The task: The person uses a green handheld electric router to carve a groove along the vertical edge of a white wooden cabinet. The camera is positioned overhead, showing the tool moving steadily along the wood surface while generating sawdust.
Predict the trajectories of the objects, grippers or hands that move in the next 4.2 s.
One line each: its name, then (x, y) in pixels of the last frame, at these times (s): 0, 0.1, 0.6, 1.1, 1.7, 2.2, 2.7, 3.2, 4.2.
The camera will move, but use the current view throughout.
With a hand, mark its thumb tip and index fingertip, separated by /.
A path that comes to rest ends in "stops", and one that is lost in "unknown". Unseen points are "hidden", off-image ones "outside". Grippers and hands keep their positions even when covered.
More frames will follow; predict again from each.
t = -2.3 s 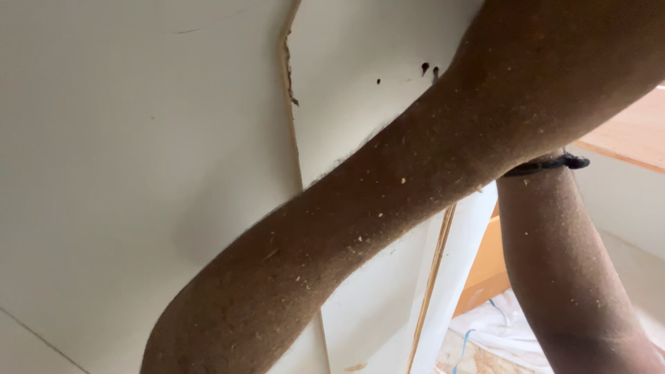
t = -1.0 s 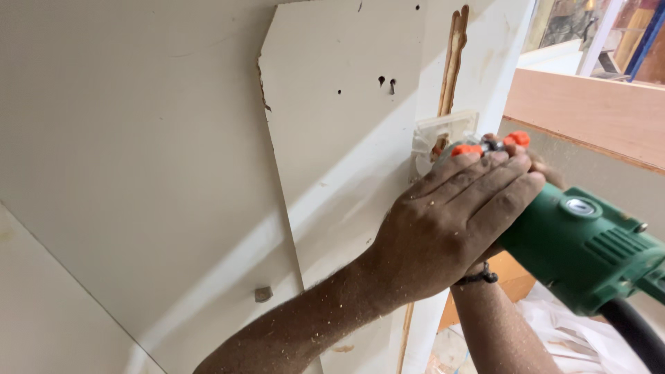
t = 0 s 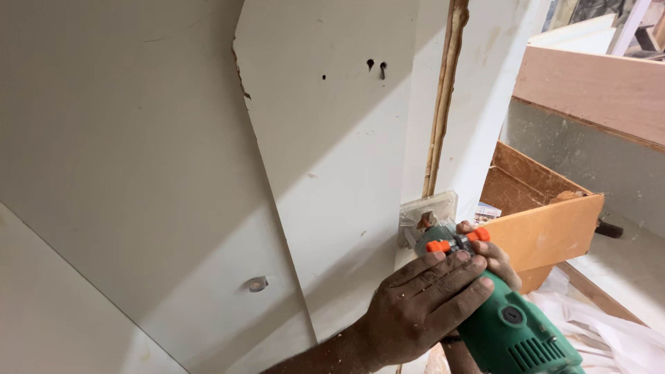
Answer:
green handheld electric router: (488, 296) (491, 294) (527, 222) (535, 204) (456, 289) (433, 301) (433, 313) (456, 315) (440, 330)
left hand: (469, 301)/(489, 279) (470, 299)/(491, 276) (502, 226)/(523, 188) (511, 208)/(533, 166) (454, 360)/(430, 297) (440, 317)/(432, 257) (442, 326)/(465, 321) (469, 332)/(475, 314) (457, 354)/(459, 329)
right hand: (496, 279)/(524, 242) (498, 276)/(526, 239) (534, 190)/(555, 140) (505, 175)/(488, 147) (424, 271)/(470, 253) (414, 301)/(443, 262) (481, 341)/(475, 283) (477, 295)/(447, 310) (448, 308)/(425, 331)

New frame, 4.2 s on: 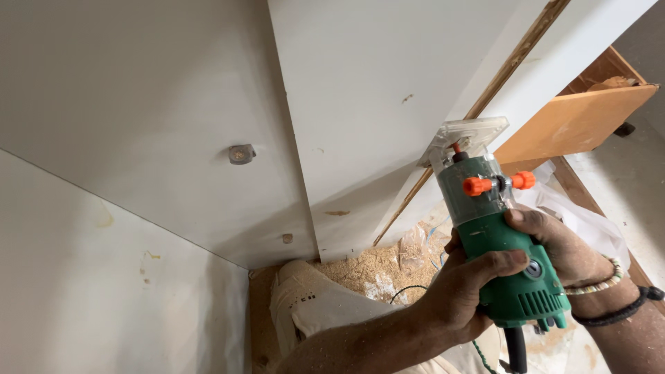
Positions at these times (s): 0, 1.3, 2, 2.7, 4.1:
green handheld electric router: (490, 231) (495, 234) (480, 236) (481, 238) (458, 248)
left hand: (517, 260)/(512, 234) (521, 256)/(513, 233) (501, 257)/(498, 232) (504, 264)/(497, 238) (475, 268)/(478, 248)
right hand: (514, 211)/(461, 227) (514, 212)/(467, 223) (497, 217)/(453, 230) (500, 221)/(456, 227) (470, 234)/(435, 242)

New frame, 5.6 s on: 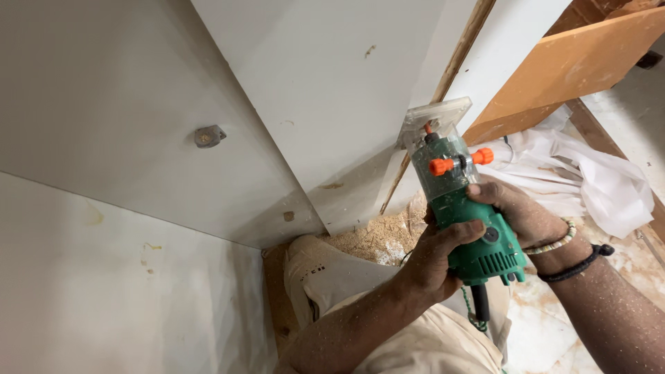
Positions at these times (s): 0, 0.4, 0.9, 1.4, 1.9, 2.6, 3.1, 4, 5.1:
green handheld electric router: (459, 206) (453, 208) (467, 190) (507, 169) (468, 192) (426, 217) (435, 214) (437, 215) (432, 219)
left hand: (477, 228)/(477, 204) (470, 230)/(477, 213) (483, 214)/(486, 197) (530, 196)/(520, 171) (484, 216)/(486, 196) (436, 236)/(446, 217) (446, 232)/(456, 213) (449, 235)/(457, 211) (441, 237)/(453, 218)
right hand: (475, 187)/(441, 201) (467, 191)/(436, 204) (485, 174)/(446, 188) (525, 143)/(471, 168) (483, 175)/(445, 191) (429, 214)/(415, 212) (438, 209)/(421, 205) (439, 208)/(420, 205) (433, 213)/(417, 210)

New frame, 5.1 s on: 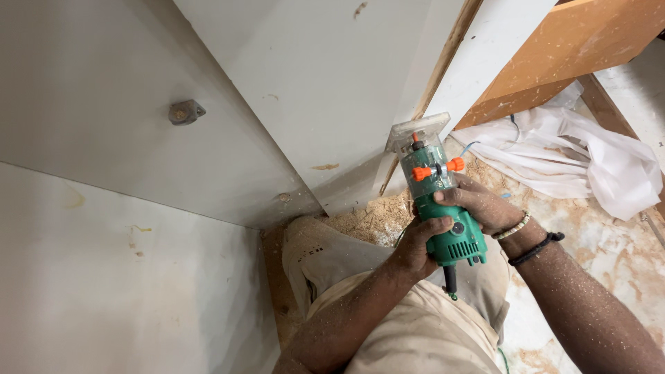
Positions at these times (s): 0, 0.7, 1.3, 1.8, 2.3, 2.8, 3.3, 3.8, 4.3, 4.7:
green handheld electric router: (437, 202) (428, 203) (430, 204) (433, 203) (441, 197) (448, 190) (446, 191) (443, 197) (437, 204) (437, 203)
left hand: (447, 221)/(459, 201) (437, 222)/(450, 203) (437, 223)/(450, 202) (444, 221)/(455, 203) (453, 218)/(461, 197) (460, 213)/(465, 191) (459, 214)/(464, 189) (455, 217)/(464, 198) (446, 223)/(454, 205) (447, 222)/(454, 201)
right hand: (439, 195)/(422, 191) (431, 197)/(417, 195) (431, 199)/(416, 196) (438, 196)/(422, 191) (445, 191)/(428, 186) (454, 183)/(434, 178) (449, 183)/(429, 178) (446, 189)/(428, 184) (440, 199)/(423, 194) (439, 198)/(425, 193)

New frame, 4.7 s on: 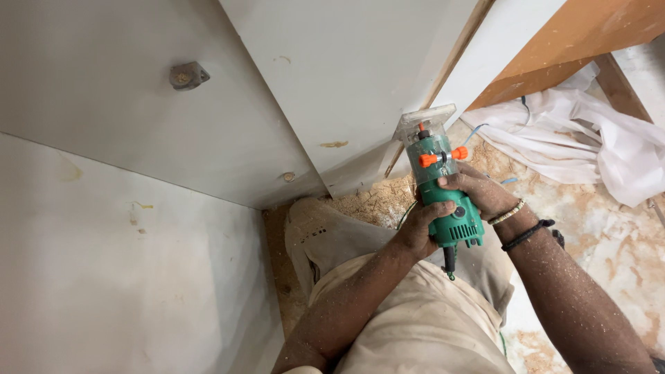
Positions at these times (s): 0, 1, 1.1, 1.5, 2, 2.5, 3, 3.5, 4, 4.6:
green handheld electric router: (441, 186) (434, 184) (436, 182) (441, 178) (434, 186) (433, 190) (428, 193) (424, 192) (420, 200) (423, 204)
left hand: (450, 206)/(458, 184) (445, 202)/(458, 187) (446, 201)/(459, 186) (451, 200)/(462, 184) (443, 204)/(456, 187) (442, 206)/(455, 189) (436, 210)/(451, 195) (431, 208)/(445, 200) (426, 214)/(438, 207) (428, 215)/(434, 211)
right hand: (443, 181)/(428, 175) (437, 178)/(422, 175) (438, 176)/(423, 174) (444, 174)/(427, 171) (436, 181)/(420, 180) (435, 186)/(421, 183) (425, 189)/(419, 185) (416, 187)/(415, 186) (410, 197)/(409, 195) (414, 202)/(409, 200)

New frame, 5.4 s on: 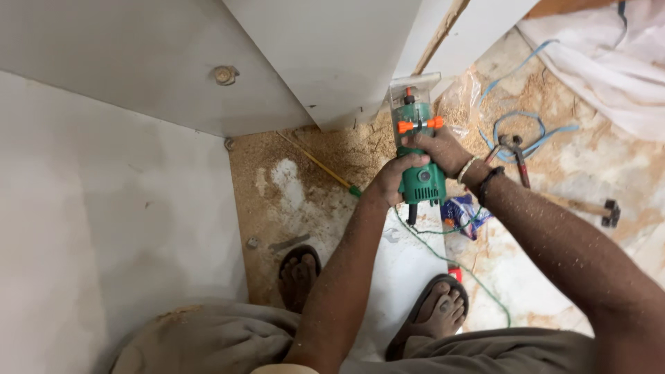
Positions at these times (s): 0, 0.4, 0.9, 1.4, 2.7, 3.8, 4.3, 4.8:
green handheld electric router: (419, 148) (420, 148) (424, 151) (417, 156) (416, 162) (418, 156) (416, 152) (417, 163)
left hand: (423, 158)/(431, 156) (424, 160)/(432, 157) (428, 162)/(435, 161) (422, 165)/(429, 162) (419, 172)/(424, 167) (421, 167)/(424, 166) (421, 163)/(424, 162) (424, 185)/(424, 180)
right hand: (409, 141)/(409, 138) (409, 142)/(408, 141) (413, 145)/(412, 141) (409, 150)/(406, 146) (405, 155)/(403, 151) (408, 150)/(409, 150) (405, 148)/(407, 147) (406, 157)/(409, 151)

